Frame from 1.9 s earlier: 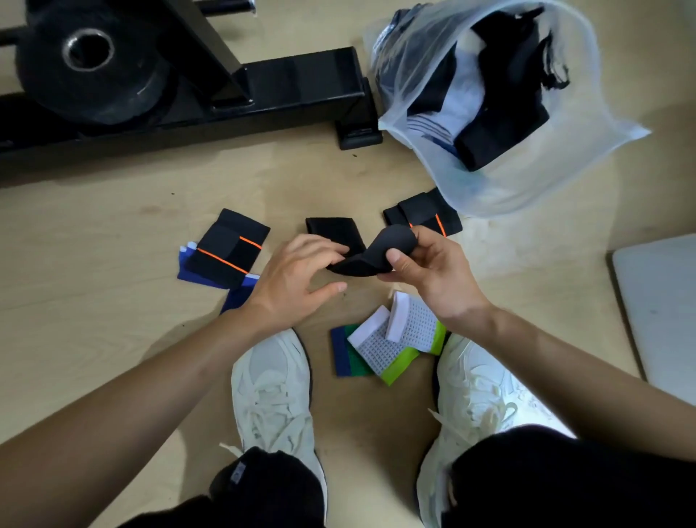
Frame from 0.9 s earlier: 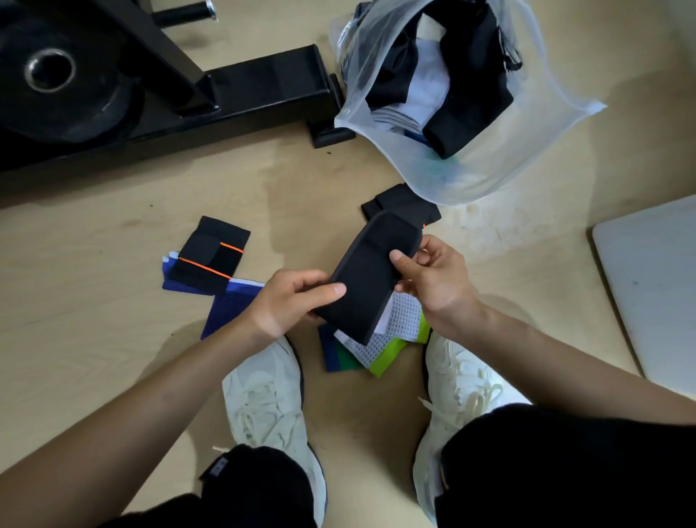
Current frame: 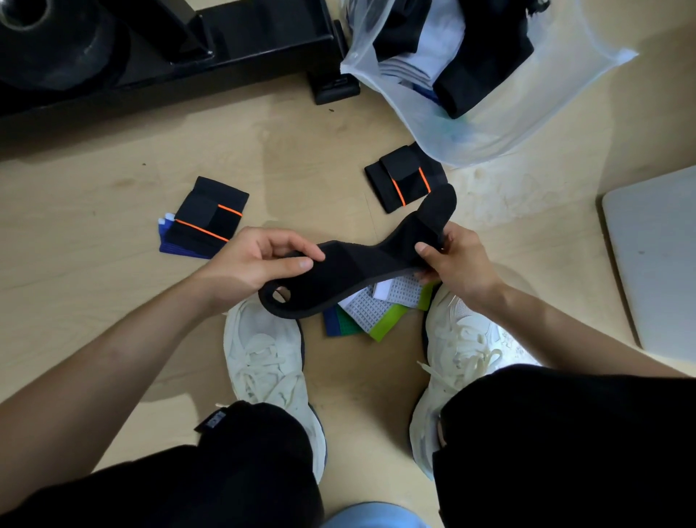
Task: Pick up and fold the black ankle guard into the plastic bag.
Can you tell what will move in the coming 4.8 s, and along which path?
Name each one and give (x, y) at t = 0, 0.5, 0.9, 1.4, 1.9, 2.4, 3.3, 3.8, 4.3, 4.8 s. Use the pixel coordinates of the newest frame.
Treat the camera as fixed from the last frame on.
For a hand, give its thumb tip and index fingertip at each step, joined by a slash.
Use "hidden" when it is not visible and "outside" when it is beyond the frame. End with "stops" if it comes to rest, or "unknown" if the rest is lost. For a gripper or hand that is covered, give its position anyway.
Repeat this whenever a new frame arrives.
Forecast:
black ankle guard: (359, 265) (364, 251) (357, 262) (357, 270) (371, 255) (352, 263) (369, 248) (476, 87) outside (380, 3)
left hand: (306, 265)/(319, 259) (321, 250)/(320, 255) (332, 243)/(343, 239) (347, 253)/(334, 242) (355, 268)/(348, 278) (327, 246)/(340, 252) (352, 235)/(354, 220) (369, 95)/(361, 45) (369, 29)/outside (358, 21)/outside
right hand: (420, 245)/(419, 240) (413, 238)/(405, 230) (394, 231)/(385, 245) (386, 232)/(365, 238) (393, 219)/(389, 210) (381, 267)/(367, 259) (386, 259)/(379, 218) (491, 98)/(507, 51) (400, 41)/outside (380, 52)/(369, 12)

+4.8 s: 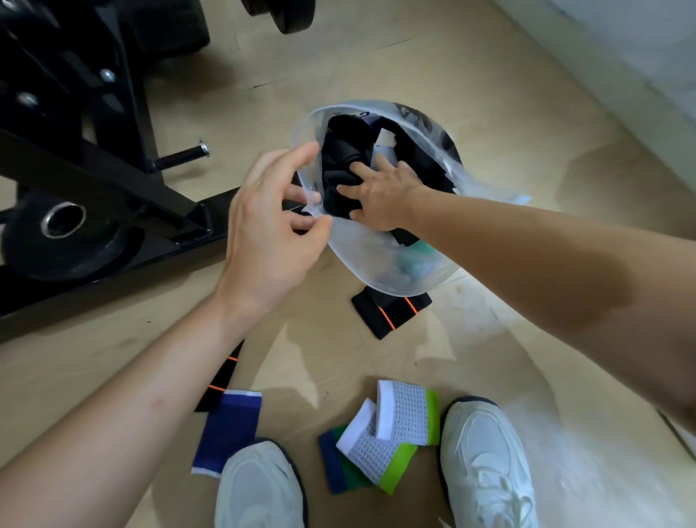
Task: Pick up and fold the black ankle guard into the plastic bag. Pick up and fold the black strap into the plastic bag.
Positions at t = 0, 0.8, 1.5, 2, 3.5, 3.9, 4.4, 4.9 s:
black ankle guard: (344, 176) (353, 205) stops
black strap with orange stripes: (219, 381) (226, 361) (231, 347) (307, 371) (405, 369) (407, 370) (400, 378) (403, 382)
black strap with orange stripes: (389, 309) (389, 309) (344, 352) (357, 403) (359, 358) (326, 352) (336, 382) (338, 377)
left hand: (318, 214)/(314, 148) (253, 344)/(253, 320) (235, 354)/(224, 326) (306, 370)/(300, 355) (354, 360)/(338, 323) (310, 342)/(306, 346) (327, 416)/(328, 387) (337, 373)/(323, 377)
right hand: (349, 210)/(337, 182) (371, 383)/(358, 368) (368, 361)/(352, 326) (334, 367)/(332, 351) (423, 363)/(430, 362) (425, 363)/(435, 365) (422, 366)/(411, 348) (424, 371)/(426, 319)

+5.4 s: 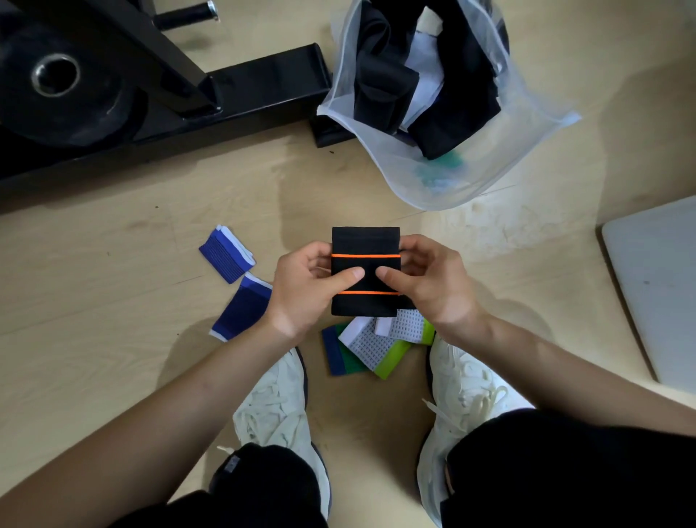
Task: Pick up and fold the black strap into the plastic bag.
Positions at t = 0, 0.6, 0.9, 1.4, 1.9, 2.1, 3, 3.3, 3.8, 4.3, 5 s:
black strap with orange stripes: (405, 302) (405, 302) (405, 302) (405, 302) (405, 302) (405, 302) (405, 302) (405, 302) (405, 302) (406, 274) (393, 268)
black strap with orange stripes: (365, 271) (372, 265) (378, 273) (382, 271) (416, 161) (411, 115) (360, 62) (358, 68) (370, 78) stops
left hand: (357, 271)/(348, 256) (362, 268)/(361, 250) (366, 272)/(377, 255) (383, 293)/(382, 229) (348, 156)/(350, 115) (359, 124)/(348, 58) (366, 61)/outside (346, 64)/outside (343, 113)/(340, 42) (362, 265)/(362, 246) (381, 274)/(378, 267)
right hand: (381, 270)/(386, 251) (380, 271)/(377, 246) (384, 265)/(380, 251) (393, 273)/(404, 224) (425, 191)/(425, 124) (425, 145)/(410, 80) (368, 68)/(349, 37) (362, 101)/(342, 71) (387, 160)/(375, 124) (409, 276)/(407, 254) (414, 282)/(422, 248)

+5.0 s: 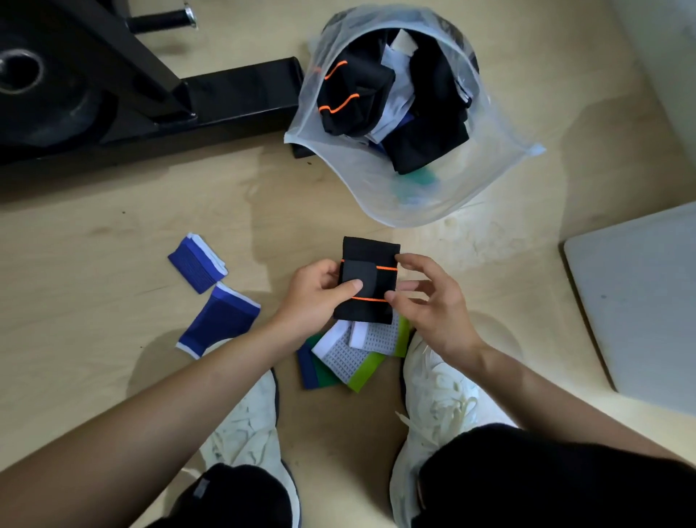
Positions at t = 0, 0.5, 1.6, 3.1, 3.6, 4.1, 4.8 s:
black strap with orange stripes: (368, 280) (360, 284) (366, 286) (338, 66) (340, 71) (362, 75) (362, 75)
left hand: (355, 285)/(353, 279) (350, 283)/(335, 272) (369, 310)/(370, 272) (315, 72)/outside (300, 67)/outside (297, 113)/(294, 43) (349, 345)/(343, 321)
right hand: (388, 294)/(396, 261) (375, 298)/(379, 268) (370, 309)/(373, 265) (340, 95)/(328, 65) (323, 101)/(314, 65) (368, 149)/(363, 141) (371, 335)/(367, 298)

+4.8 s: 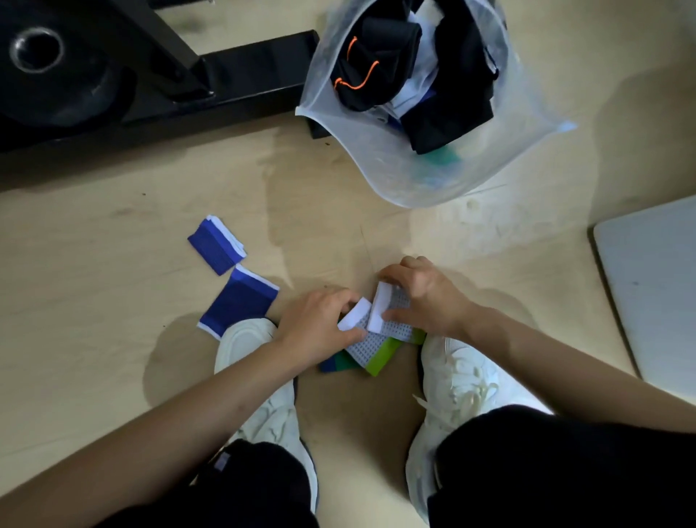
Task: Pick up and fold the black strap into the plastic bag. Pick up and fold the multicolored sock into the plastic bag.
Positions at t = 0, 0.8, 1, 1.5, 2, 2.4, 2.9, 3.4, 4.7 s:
gray sock with white and lime bands: (396, 314) (377, 286) (374, 282) (368, 275) (376, 277) (392, 251) (411, 111) (356, 54) (361, 68)
gray sock with white and lime bands: (368, 341) (326, 257) stops
left hand: (367, 328)/(361, 305) (364, 281)/(356, 272) (364, 283)/(351, 270) (362, 294)/(350, 259) (352, 303)/(367, 276) (324, 210)/(314, 179) (339, 94)/(319, 28) (336, 87)/outside (301, 207)/(296, 177)
right hand: (390, 319)/(385, 281) (388, 288)/(384, 265) (383, 289)/(394, 238) (373, 299)/(378, 259) (379, 287)/(389, 254) (403, 257)/(417, 253) (419, 127)/(424, 111) (364, 65)/(359, 63) (362, 247)/(358, 238)

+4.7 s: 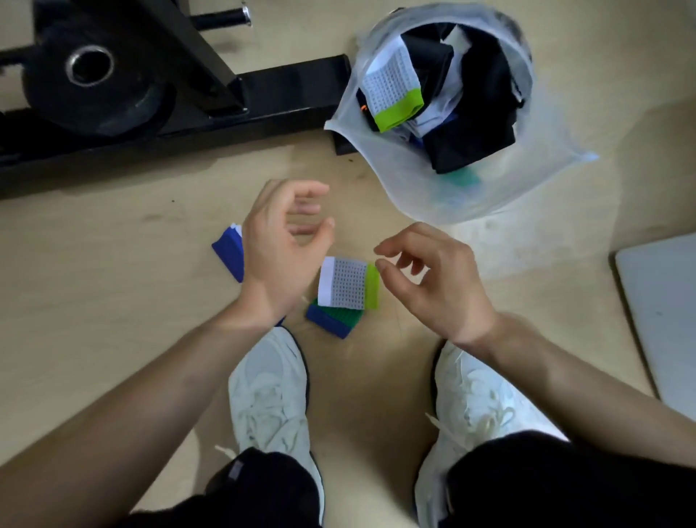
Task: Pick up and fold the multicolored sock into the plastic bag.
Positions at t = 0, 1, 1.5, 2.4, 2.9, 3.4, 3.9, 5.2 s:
gray sock with white and lime bands: (348, 283) (371, 289) (363, 283) (378, 290) (453, 179) (396, 133) (427, 147) (435, 155)
green sock with blue and white bands: (334, 318) (334, 318) (334, 318) (334, 318) (334, 318) (334, 318) (334, 318) (344, 297)
left hand: (326, 220)/(324, 192) (356, 294)/(345, 286) (351, 278)/(335, 271) (364, 298)/(378, 278) (373, 201)/(363, 201) (396, 192)/(380, 167) (402, 194)/(377, 148) (342, 296)/(337, 289)
right hand: (384, 262)/(381, 253) (383, 281)/(390, 274) (382, 289)/(387, 266) (377, 297)/(392, 276) (465, 194)/(466, 177) (416, 143)/(421, 157) (432, 163)/(415, 142) (365, 300)/(367, 283)

